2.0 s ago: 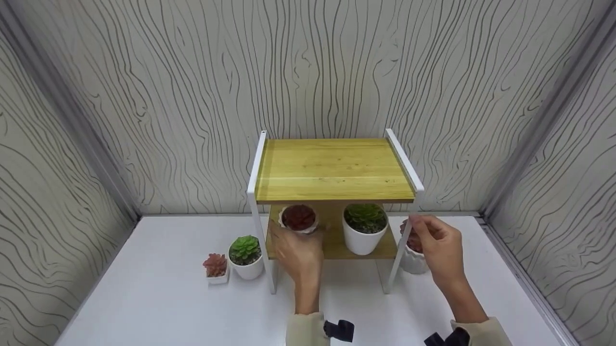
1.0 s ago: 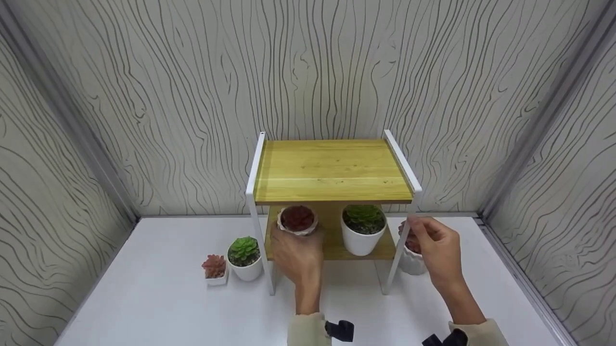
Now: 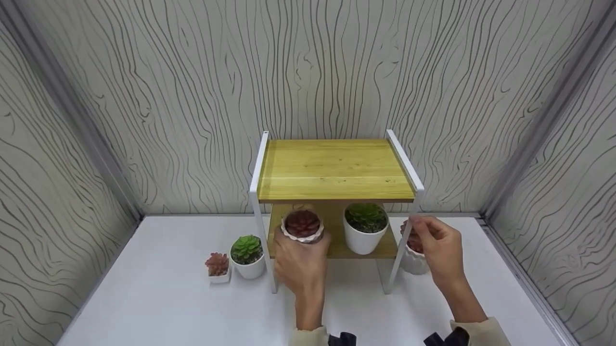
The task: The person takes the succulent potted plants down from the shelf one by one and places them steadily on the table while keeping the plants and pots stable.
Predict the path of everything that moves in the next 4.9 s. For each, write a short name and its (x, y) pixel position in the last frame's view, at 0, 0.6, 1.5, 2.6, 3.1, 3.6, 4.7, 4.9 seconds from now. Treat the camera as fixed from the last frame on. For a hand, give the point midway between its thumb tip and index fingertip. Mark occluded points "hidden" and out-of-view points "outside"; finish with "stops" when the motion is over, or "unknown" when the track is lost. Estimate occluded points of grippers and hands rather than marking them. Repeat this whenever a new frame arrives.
red succulent in white scalloped pot: (303, 231) (303, 240) (315, 249) (285, 265) (277, 277) (268, 284) (241, 292) (241, 293)
left hand: (311, 235) (311, 244) (325, 253) (304, 270) (298, 286) (287, 294) (257, 298) (257, 297)

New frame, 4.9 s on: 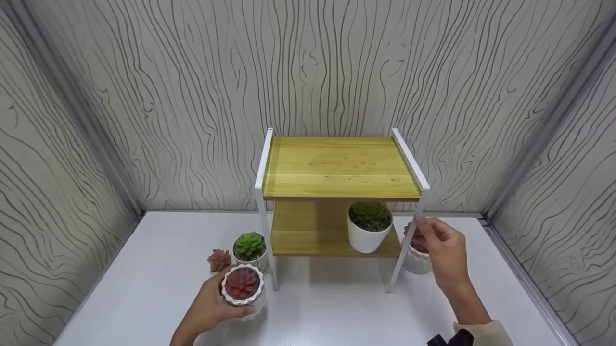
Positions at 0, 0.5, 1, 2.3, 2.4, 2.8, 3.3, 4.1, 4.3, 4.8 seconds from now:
left hand: (259, 294) (260, 293) (261, 292) (257, 292) (257, 292) (255, 292) (256, 296) (249, 295) (249, 293) (252, 282)

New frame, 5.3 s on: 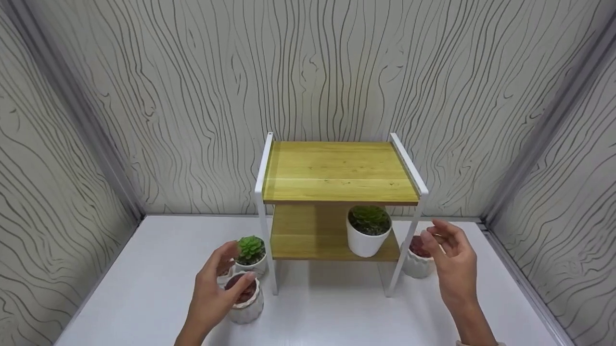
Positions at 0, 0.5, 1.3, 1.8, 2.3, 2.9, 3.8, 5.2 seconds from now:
left hand: (254, 264) (263, 248) (267, 234) (272, 235) (271, 239) stops
right hand: (435, 235) (432, 242) (409, 245) (393, 244) (385, 242) (378, 236) (377, 228) (374, 228)

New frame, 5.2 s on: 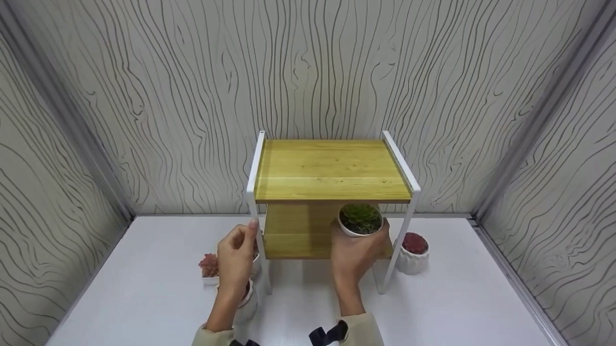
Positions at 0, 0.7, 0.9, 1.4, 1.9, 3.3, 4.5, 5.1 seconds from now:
green succulent in smooth white round pot: (360, 226) (359, 227) (360, 228) (363, 230) (362, 235) (379, 249) (416, 264) (432, 271)
right hand: (367, 225) (365, 227) (367, 229) (371, 232) (370, 237) (381, 249) (418, 265) (434, 271)

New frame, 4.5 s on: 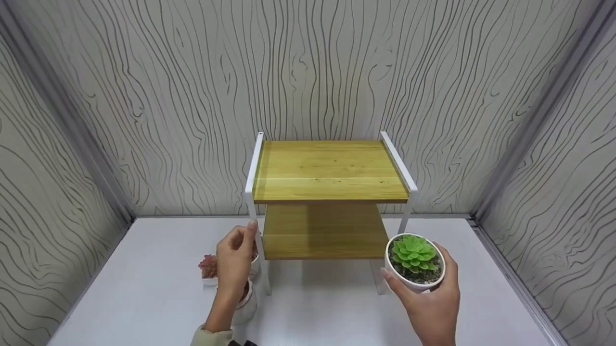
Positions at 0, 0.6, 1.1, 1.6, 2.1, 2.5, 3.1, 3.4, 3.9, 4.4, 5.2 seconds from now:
green succulent in smooth white round pot: (414, 263) (430, 270) (439, 274) (436, 277) (435, 278) (429, 281) (424, 286) stops
right hand: (415, 264) (432, 271) (441, 275) (439, 280) (440, 280) (434, 283) (430, 288) (428, 291) (429, 292) (431, 288) (454, 264)

